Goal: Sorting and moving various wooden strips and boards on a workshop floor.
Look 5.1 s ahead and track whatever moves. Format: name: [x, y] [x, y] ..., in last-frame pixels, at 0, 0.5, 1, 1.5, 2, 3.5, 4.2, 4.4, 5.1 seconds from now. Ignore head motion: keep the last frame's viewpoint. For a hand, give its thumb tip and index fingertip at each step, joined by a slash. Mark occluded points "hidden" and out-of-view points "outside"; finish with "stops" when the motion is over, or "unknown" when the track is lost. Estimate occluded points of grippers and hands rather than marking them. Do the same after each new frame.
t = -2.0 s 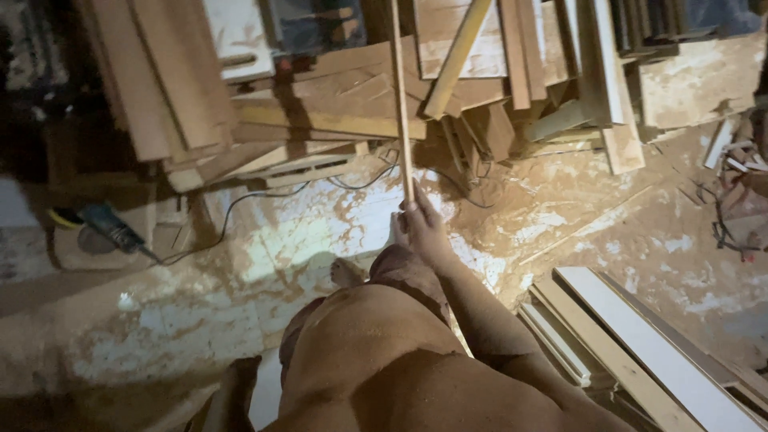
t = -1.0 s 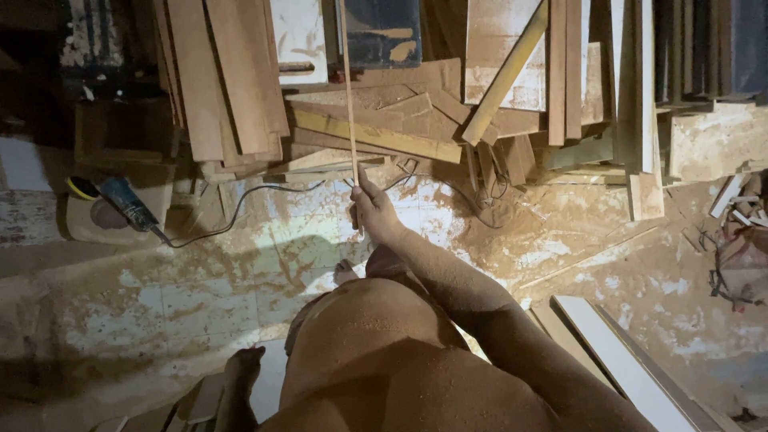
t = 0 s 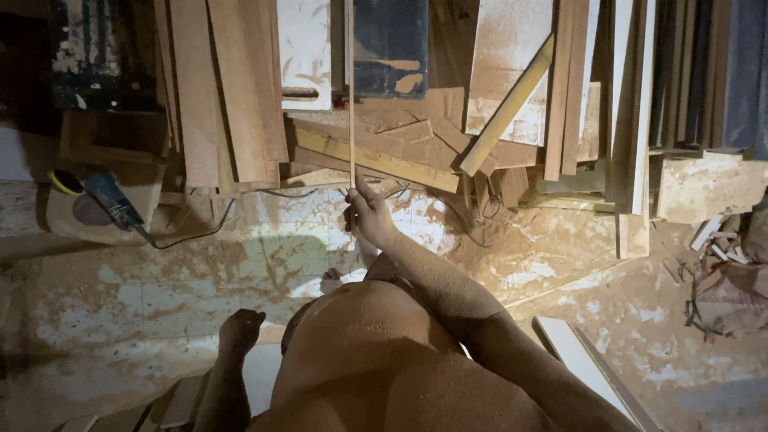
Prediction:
light wooden slat: [352, 96] [350, 87] [349, 66] [350, 46] [351, 21] [352, 9] [356, 7] [355, 5] outside
left hand: [265, 311]/[259, 315] [283, 299]/[273, 297] [317, 268]/[308, 261] [352, 197]/[349, 146] [352, 158]/[350, 105] [352, 112]/[354, 84] [348, 101]/[353, 76] [347, 93]/[352, 83] [347, 80]/[351, 73]
right hand: [352, 190]/[353, 165] [351, 167]/[353, 147] [350, 142]/[351, 122] [344, 120]/[344, 108] [352, 104]/[351, 89] [381, 170]/[382, 159] [419, 209]/[422, 203] [427, 209]/[427, 203] [436, 215]/[438, 211]

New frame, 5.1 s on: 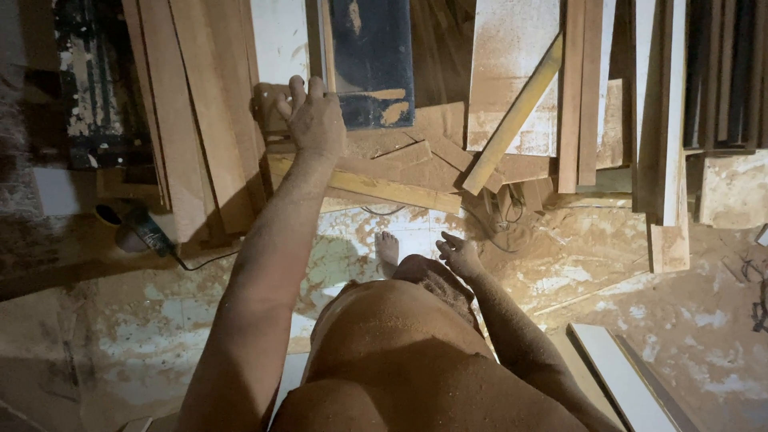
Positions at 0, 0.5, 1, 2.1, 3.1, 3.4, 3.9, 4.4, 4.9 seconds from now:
light wooden slat: [328, 42] [329, 37] [328, 31] [326, 20] [328, 33] [326, 43] [324, 58] [318, 50] [319, 68]
left hand: [329, 120]/[333, 113] [323, 105]/[330, 97] [325, 89]/[328, 81] [325, 69]/[328, 65] [333, 99]/[338, 89] [334, 109]/[334, 107] [334, 132]/[332, 131] [327, 240]/[320, 238] [276, 320]/[265, 314]
right hand: [437, 241]/[441, 234] [446, 245]/[451, 239] [454, 246]/[459, 242] [459, 255]/[462, 252] [463, 248]/[467, 243] [427, 228]/[431, 216] [343, 128]/[345, 121] [324, 132]/[332, 119] [328, 148]/[332, 136]

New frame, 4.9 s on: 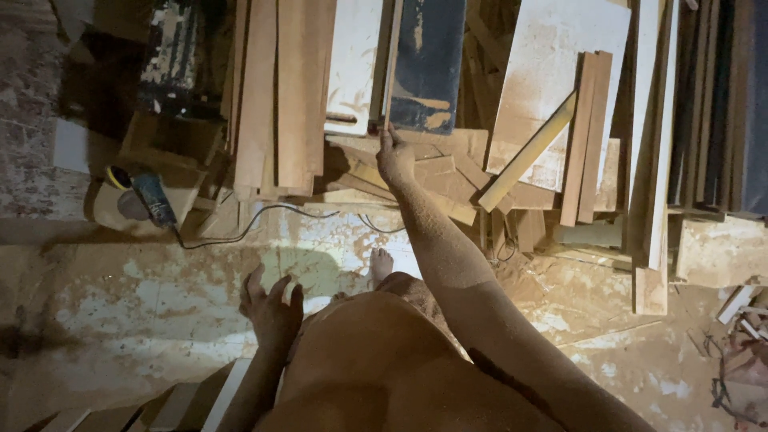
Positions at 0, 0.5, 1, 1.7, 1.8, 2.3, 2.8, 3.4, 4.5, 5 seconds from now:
light wooden slat: [392, 62] [388, 102] [384, 143] [381, 224] [387, 246] [425, 219] [392, 209] [387, 162] [394, 116] [394, 104]
left hand: [298, 286]/[288, 278] [298, 298]/[291, 290] [292, 325]/[285, 318] [331, 300]/[330, 282] [359, 283]/[361, 259] [430, 268]/[427, 242] [404, 174]/[398, 186] [390, 196]/[384, 207] [396, 146]/[386, 167] [398, 141]/[388, 163]
right hand: [384, 133]/[385, 126] [382, 178]/[384, 171] [379, 220]/[381, 213] [376, 336]/[387, 310] [398, 363]/[402, 334] [423, 334]/[440, 300] [386, 310]/[390, 284] [370, 266]/[367, 258] [377, 219]/[381, 207] [375, 200]/[372, 197]

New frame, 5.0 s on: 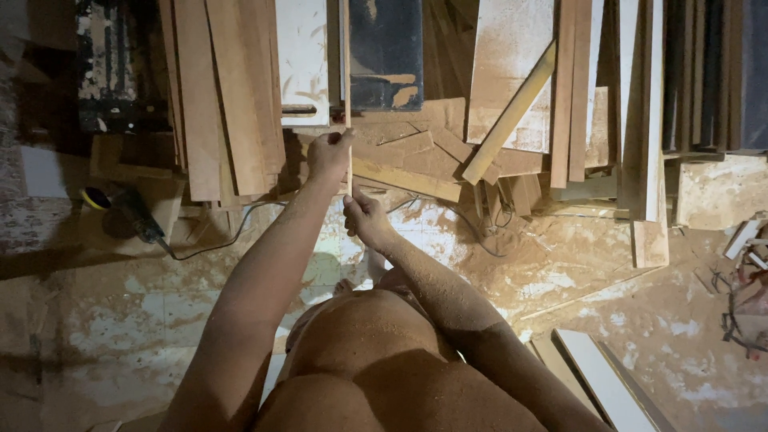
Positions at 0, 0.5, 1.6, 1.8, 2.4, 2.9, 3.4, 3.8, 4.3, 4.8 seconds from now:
light wooden slat: [348, 90] [347, 79] [343, 43] [344, 43] [348, 34] [350, 25] [349, 11] [348, 11] [346, 4] outside
left hand: [358, 131]/[351, 155] [351, 128]/[343, 148] [346, 153]/[348, 114] [346, 136]/[346, 108] [350, 111]/[347, 101] [348, 93]/[347, 84] [345, 63]/[346, 57] [348, 61]/[347, 54] [343, 43]/[343, 43] [344, 37]/[341, 31]
right hand: [345, 195]/[344, 192] [344, 178]/[341, 193] [344, 116]/[335, 123] [345, 113]/[344, 108] [403, 226]/[407, 219] [433, 224]/[436, 220] [446, 233]/[451, 232] [447, 241]/[449, 239] [452, 244]/[455, 244] [456, 255]/[460, 256]

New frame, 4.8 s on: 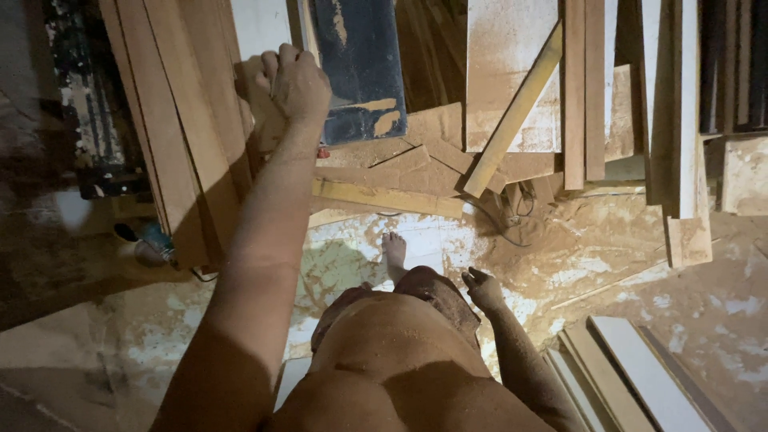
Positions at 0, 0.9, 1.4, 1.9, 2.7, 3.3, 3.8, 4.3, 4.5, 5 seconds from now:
light wooden slat: [307, 26] [310, 72] [316, 68] [313, 49] [309, 60] [312, 81] [326, 135] [332, 210] [353, 259] [329, 203]
left hand: [313, 70]/[309, 63] [324, 147]/[322, 163] [275, 337]/[275, 346] [255, 378]/[256, 381] [240, 389]/[242, 390] [249, 408]/[250, 409] [243, 401]/[244, 403] [256, 407]/[254, 407] [263, 398]/[261, 399] [269, 391]/[266, 391]
right hand: [462, 272]/[469, 268] [432, 247]/[439, 236] [308, 124]/[321, 122] [316, 110]/[328, 140] [318, 144]/[324, 162] [321, 162]/[328, 181] [336, 225]/[340, 238] [345, 330]/[350, 330] [358, 384]/[367, 351] [377, 340]/[381, 347]

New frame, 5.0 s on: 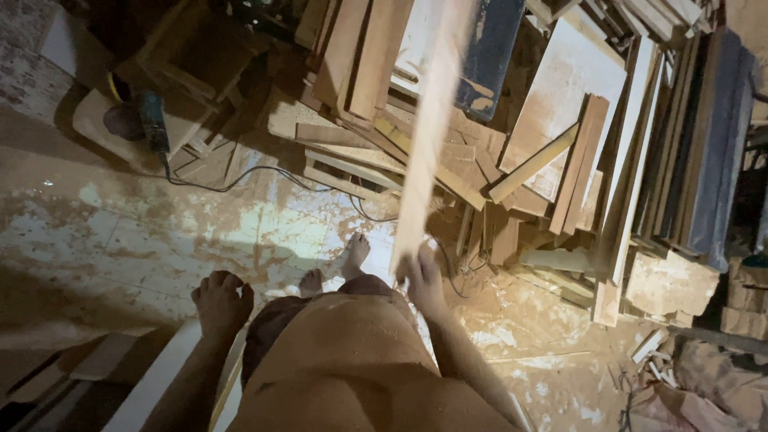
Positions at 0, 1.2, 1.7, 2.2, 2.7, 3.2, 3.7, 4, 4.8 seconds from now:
light wooden slat: [432, 126] [346, 40] stops
reddish-brown wooden strip: [575, 164] [575, 164] [571, 176] [576, 176] [527, 186] [434, 140] [434, 126] [434, 112] [438, 86]
left hand: [246, 288]/[240, 287] [261, 328]/[243, 305] [302, 311]/[285, 310] unknown
right hand: [415, 253]/[411, 264] [474, 262]/[478, 276] [548, 224]/[558, 224] [543, 225]/[552, 224] [481, 276]/[478, 270] [410, 227]/[397, 236] [413, 198]/[410, 184] [415, 182]/[412, 171] [420, 145]/[420, 136]

